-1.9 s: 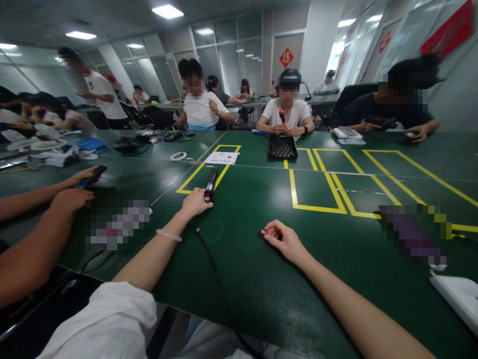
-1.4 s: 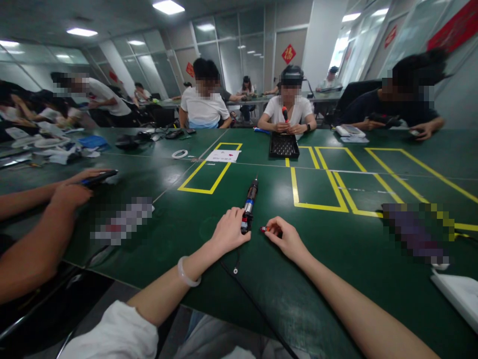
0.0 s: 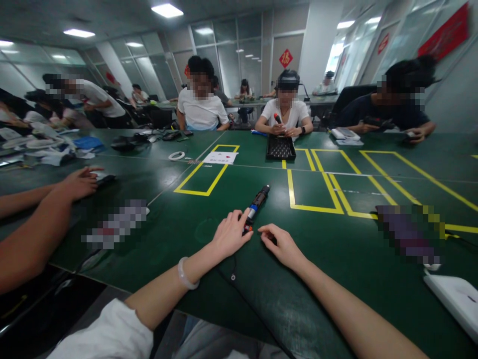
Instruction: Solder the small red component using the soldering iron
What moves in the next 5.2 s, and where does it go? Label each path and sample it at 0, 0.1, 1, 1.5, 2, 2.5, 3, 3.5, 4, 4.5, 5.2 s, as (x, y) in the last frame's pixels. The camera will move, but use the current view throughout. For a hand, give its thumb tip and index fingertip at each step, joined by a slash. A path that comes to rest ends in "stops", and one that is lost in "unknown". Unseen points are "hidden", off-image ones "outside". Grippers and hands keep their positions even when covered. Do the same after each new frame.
black and blue corded soldering iron: (255, 207) (246, 201) (198, 176) (201, 173) (196, 178) (196, 178) (196, 178) (196, 178) (197, 178) (204, 181) (249, 203)
left hand: (251, 231)/(251, 209) (241, 223)/(240, 203) (193, 190)/(190, 181) (206, 182)/(205, 181) (267, 232)/(271, 221) (263, 230)/(263, 227) (263, 231)/(264, 228) (232, 203)/(233, 193) (193, 189)/(192, 184) (203, 200)/(199, 190) (249, 228)/(246, 212)

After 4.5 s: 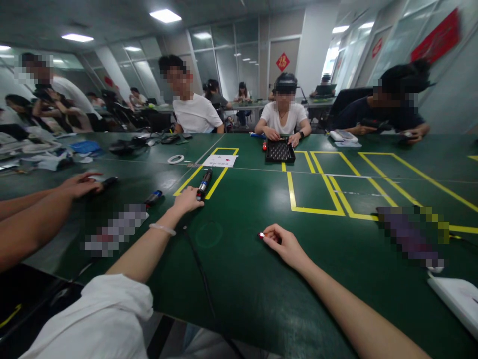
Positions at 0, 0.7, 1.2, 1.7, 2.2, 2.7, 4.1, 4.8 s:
black and blue corded soldering iron: (204, 184) (250, 208) (262, 217) (264, 216) (257, 208) (210, 185) (197, 180) (197, 180)
left hand: (203, 203)/(199, 193) (250, 232)/(247, 216) (258, 246)/(257, 224) (262, 244)/(259, 220) (252, 233)/(250, 211) (207, 200)/(203, 188) (264, 234)/(270, 223) (264, 236)/(267, 230)

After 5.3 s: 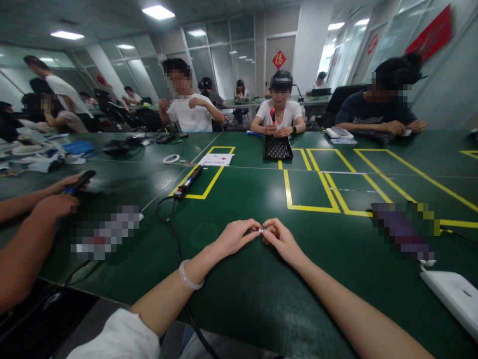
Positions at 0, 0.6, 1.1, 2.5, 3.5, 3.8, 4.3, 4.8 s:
black and blue corded soldering iron: (189, 181) (189, 181) (192, 181) (254, 215) (208, 184) (195, 180) (198, 177) (192, 182)
left hand: (260, 234)/(262, 231) (203, 199)/(199, 182) (194, 200)/(191, 189) (257, 243)/(256, 219) (206, 198)/(201, 187) (193, 194)/(189, 183) (201, 187)/(198, 187) (262, 234)/(268, 218)
right hand: (264, 231)/(263, 231) (260, 236)/(261, 235) (259, 237)/(260, 236) (260, 237)/(259, 234) (262, 238)/(258, 240) (262, 239)/(258, 240) (261, 239)/(258, 241) (259, 240)/(260, 236)

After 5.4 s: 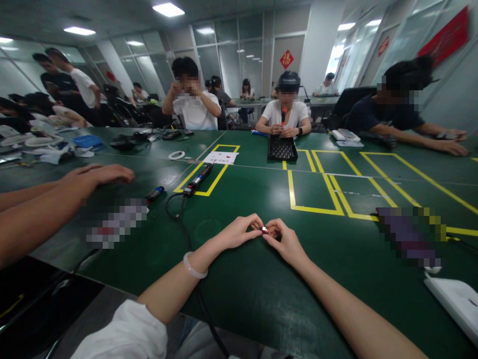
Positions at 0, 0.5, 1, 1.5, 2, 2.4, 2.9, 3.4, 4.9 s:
black and blue corded soldering iron: (198, 179) (198, 179) (198, 179) (198, 179) (202, 177) (218, 184) (253, 204) (264, 214) (200, 177)
left hand: (263, 233)/(264, 230) (264, 235)/(265, 230) (254, 219)/(256, 217) (198, 194)/(193, 182) (201, 196)/(198, 187) (221, 206)/(215, 195) (251, 231)/(250, 212) (258, 244)/(261, 220) (198, 191)/(194, 181)

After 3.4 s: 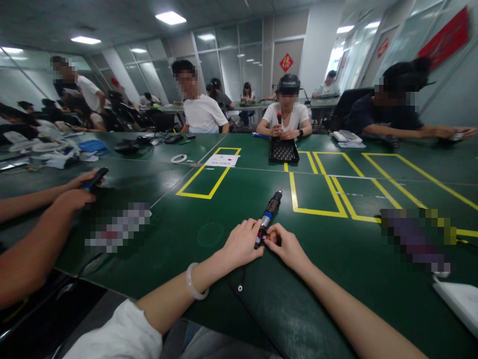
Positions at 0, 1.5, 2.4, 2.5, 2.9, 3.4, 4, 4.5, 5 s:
black and blue corded soldering iron: (267, 217) (202, 180) (202, 182) (202, 182) (202, 182) (202, 182) (202, 182) (202, 181) (217, 190)
left hand: (261, 247)/(264, 223) (200, 194)/(197, 184) (269, 227)/(275, 222) (271, 231)/(277, 224) (269, 237)/(271, 227) (268, 234)/(269, 230) (222, 200)/(221, 187) (198, 200)/(196, 188) (219, 210)/(213, 199)
right hand: (267, 241)/(269, 238) (269, 239)/(265, 238) (267, 239)/(268, 232) (266, 239)/(267, 235) (269, 235)/(270, 233) (272, 231)/(272, 233) (267, 235)/(268, 235) stops

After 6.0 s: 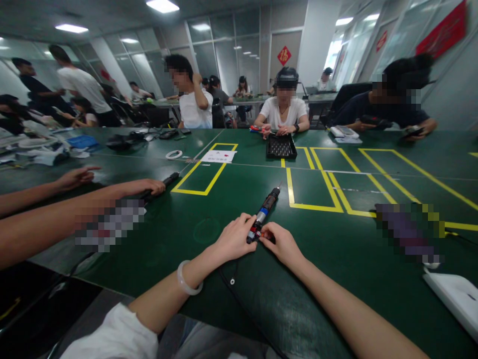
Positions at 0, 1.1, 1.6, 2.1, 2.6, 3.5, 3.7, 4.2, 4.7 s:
black and blue corded soldering iron: (263, 213) (218, 185) (196, 175) (197, 174) (192, 178) stops
left hand: (253, 243)/(259, 219) (215, 202)/(210, 190) (193, 191)/(188, 181) (198, 181)/(195, 181) (265, 235)/(270, 227) (261, 232)/(265, 225) (261, 232)/(263, 228) (232, 203)/(235, 196) (193, 185)/(192, 181)

